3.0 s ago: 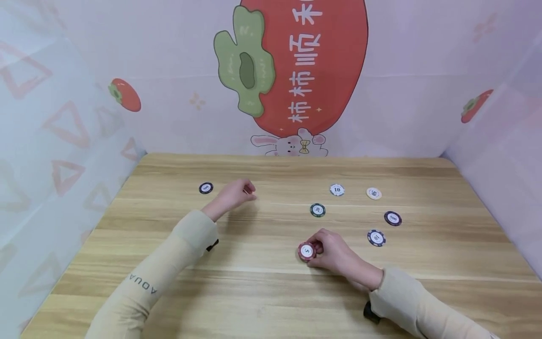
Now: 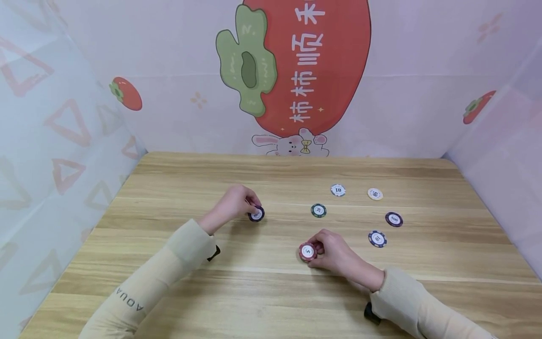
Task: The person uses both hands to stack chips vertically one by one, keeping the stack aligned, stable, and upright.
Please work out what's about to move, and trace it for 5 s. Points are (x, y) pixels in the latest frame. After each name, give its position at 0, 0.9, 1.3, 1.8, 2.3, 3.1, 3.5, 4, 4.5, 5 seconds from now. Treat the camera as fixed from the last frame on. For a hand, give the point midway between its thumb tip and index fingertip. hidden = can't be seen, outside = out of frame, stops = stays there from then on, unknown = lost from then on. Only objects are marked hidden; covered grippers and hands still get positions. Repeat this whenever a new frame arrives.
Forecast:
purple poker chip: (257, 214) (281, 233) (291, 240) (298, 245) (304, 249) (308, 250) stops
left hand: (254, 210) (276, 229) (284, 235) (291, 241) (296, 245) (299, 247) (300, 246) (302, 253) stops
right hand: (306, 256) (305, 256) (305, 256) (305, 256) (305, 256) (306, 256) (306, 255) (327, 246) (357, 239) (369, 239)

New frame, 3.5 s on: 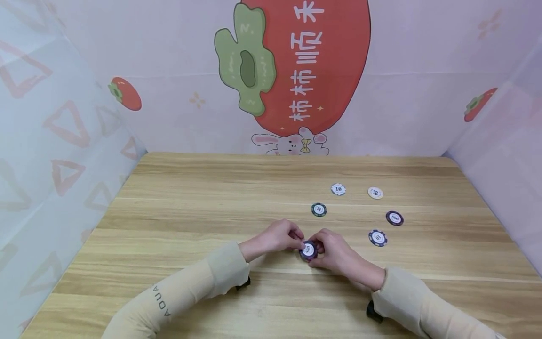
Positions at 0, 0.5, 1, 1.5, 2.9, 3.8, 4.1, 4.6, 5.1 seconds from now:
blue and white 10 poker chip: (378, 237) (378, 237) (378, 237) (378, 237) (359, 243) (332, 240) (326, 242) (318, 245) (312, 248)
right hand: (306, 255) (327, 245) (358, 238) (370, 238) (359, 239) (333, 236) (327, 238) (319, 241) (313, 244)

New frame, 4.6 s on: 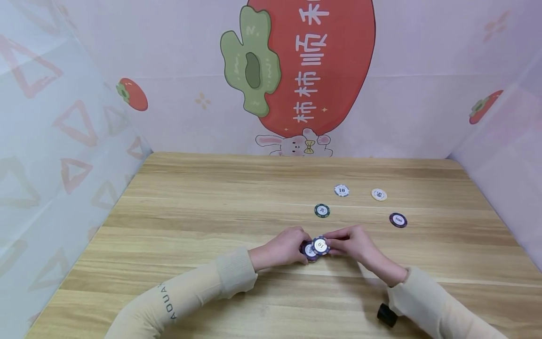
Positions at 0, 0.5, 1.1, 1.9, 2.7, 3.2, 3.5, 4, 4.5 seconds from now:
blue and white 10 poker chip: (321, 246) (315, 249) (311, 249) stops
green 20 poker chip: (322, 210) (322, 210) (322, 210) (322, 210) (320, 211) (323, 213) (326, 213) (329, 216) (332, 218)
right hand: (322, 241) (316, 245) (312, 245) (318, 224) (315, 213) (318, 214) (320, 213) (325, 213) (329, 214)

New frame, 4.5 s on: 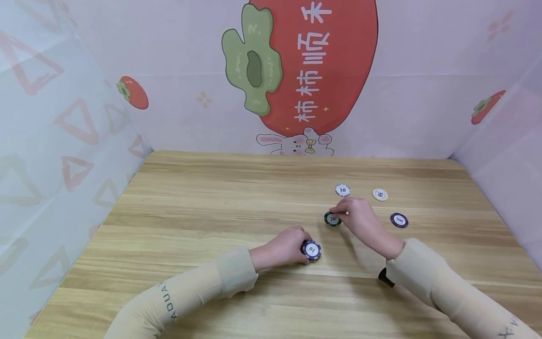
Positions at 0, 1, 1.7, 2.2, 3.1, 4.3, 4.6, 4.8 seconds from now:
green 20 poker chip: (333, 218) (323, 237) (318, 245) (315, 248) stops
right hand: (330, 214) (322, 233) (317, 241) (314, 244) (312, 245) (328, 203) (331, 194) (332, 191)

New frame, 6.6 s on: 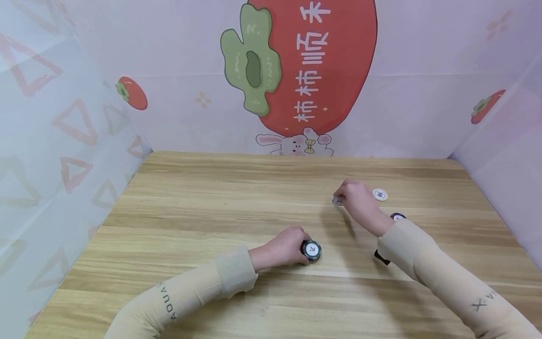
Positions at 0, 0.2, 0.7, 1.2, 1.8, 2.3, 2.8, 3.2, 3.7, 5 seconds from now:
white 10 poker chip: (339, 201) (338, 203) (331, 214) (327, 225) (320, 238) (318, 244) (315, 247) stops
right hand: (335, 198) (334, 201) (328, 211) (323, 220) (318, 232) (316, 238) (313, 242) (311, 244) (317, 235) (373, 215)

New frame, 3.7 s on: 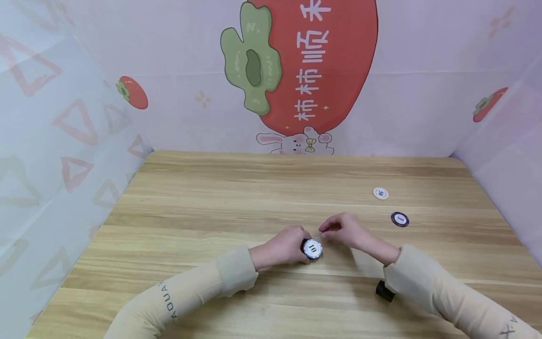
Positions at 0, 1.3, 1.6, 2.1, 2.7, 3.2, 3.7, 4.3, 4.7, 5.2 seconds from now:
purple poker chip: (400, 218) (400, 218) (400, 218) (399, 218) (401, 219) (395, 220) (378, 225) (364, 231) (358, 234) (349, 237)
right hand: (318, 235) (374, 214) (386, 215) (395, 217) (397, 215) (390, 216) (376, 220) (362, 224) (356, 227) (348, 231)

